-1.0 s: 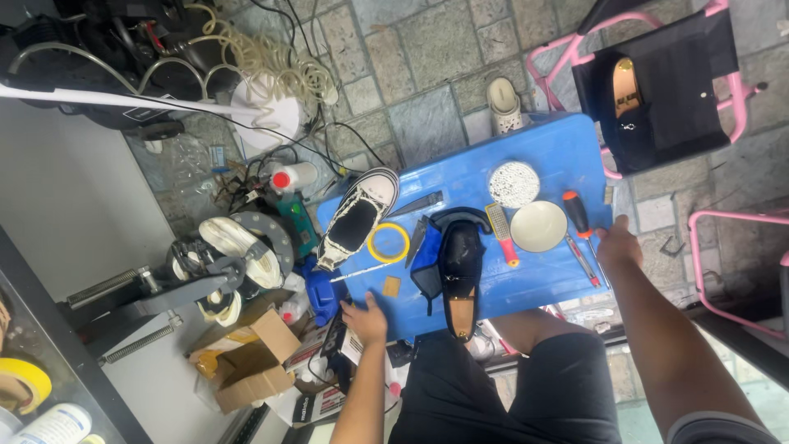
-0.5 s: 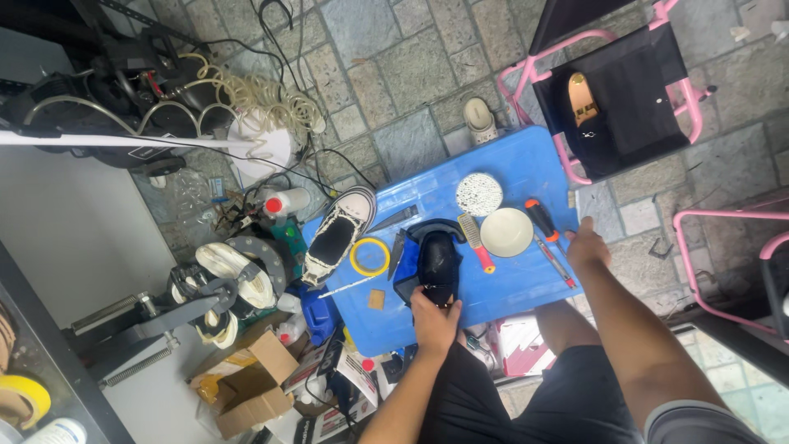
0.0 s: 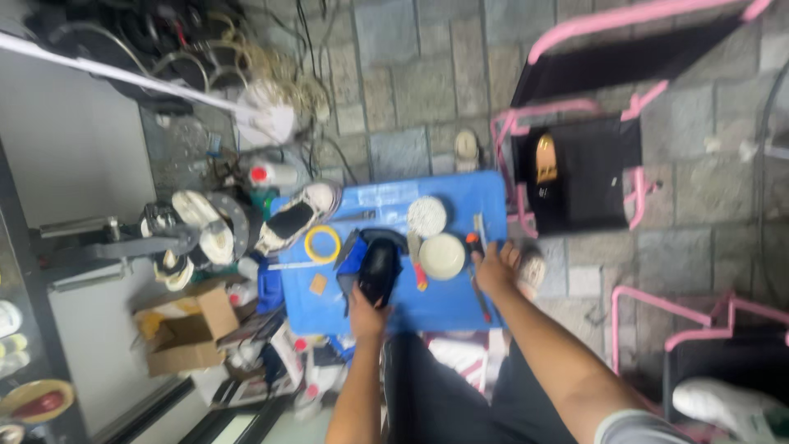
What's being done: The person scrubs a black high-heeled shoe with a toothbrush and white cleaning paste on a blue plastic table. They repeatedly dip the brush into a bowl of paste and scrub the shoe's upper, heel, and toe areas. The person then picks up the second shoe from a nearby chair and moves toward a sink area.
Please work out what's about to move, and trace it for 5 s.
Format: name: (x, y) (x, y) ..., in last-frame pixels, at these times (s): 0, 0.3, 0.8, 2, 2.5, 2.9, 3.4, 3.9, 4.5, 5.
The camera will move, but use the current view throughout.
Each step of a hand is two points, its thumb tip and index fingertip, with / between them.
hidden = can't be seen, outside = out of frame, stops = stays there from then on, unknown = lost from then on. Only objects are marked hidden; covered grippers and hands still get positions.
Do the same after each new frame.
black loafer with wooden shoe tree: (377, 274) (373, 277) (389, 305) (609, 88) (618, 74) (637, 79) (651, 88) (644, 92) (614, 29) outside
black loafer with wooden shoe tree: (547, 176) (547, 176) (547, 176) (529, 136) (522, 143) (538, 136) (524, 131) (541, 159) (527, 161) (514, 124)
left hand: (392, 302)/(351, 276) (390, 305)/(348, 287) (417, 327)/(371, 318) (570, 118)/(521, 128) (552, 129)/(514, 134) (545, 125)/(535, 106) (551, 119)/(542, 108) (592, 148)/(582, 139) (572, 118)/(558, 130) (521, 100)/(515, 119)
right hand: (471, 246)/(492, 232) (491, 257)/(502, 234) (471, 293)/(462, 283) (643, 32)/(621, 34) (649, 10)/(624, 20) (674, 13)/(644, 24) (684, 25)/(655, 36) (698, 5)/(657, 28) outside outside

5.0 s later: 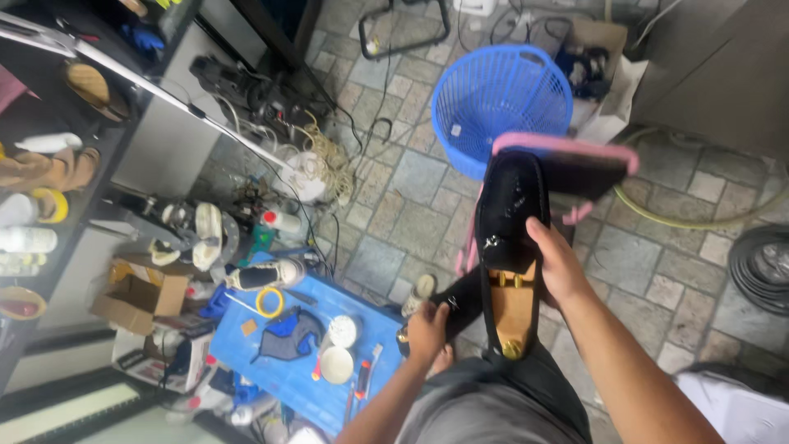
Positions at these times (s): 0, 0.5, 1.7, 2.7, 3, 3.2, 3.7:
black loafer with wooden shoe tree: (512, 253) (498, 222) (596, 339) outside outside outside outside
black loafer with wooden shoe tree: (446, 312) (423, 281) (504, 385) (590, 338) (632, 285) (634, 273) (599, 246)
left hand: (443, 307)/(435, 314) (404, 287)/(410, 297) (510, 404)/(487, 393) (591, 337)/(591, 332) (631, 284)/(631, 281) (633, 270)/(634, 268) (604, 246)/(603, 247)
right hand: (533, 222)/(512, 215) (511, 191)/(490, 205) (616, 325)/(588, 291) outside/(734, 430) outside outside outside

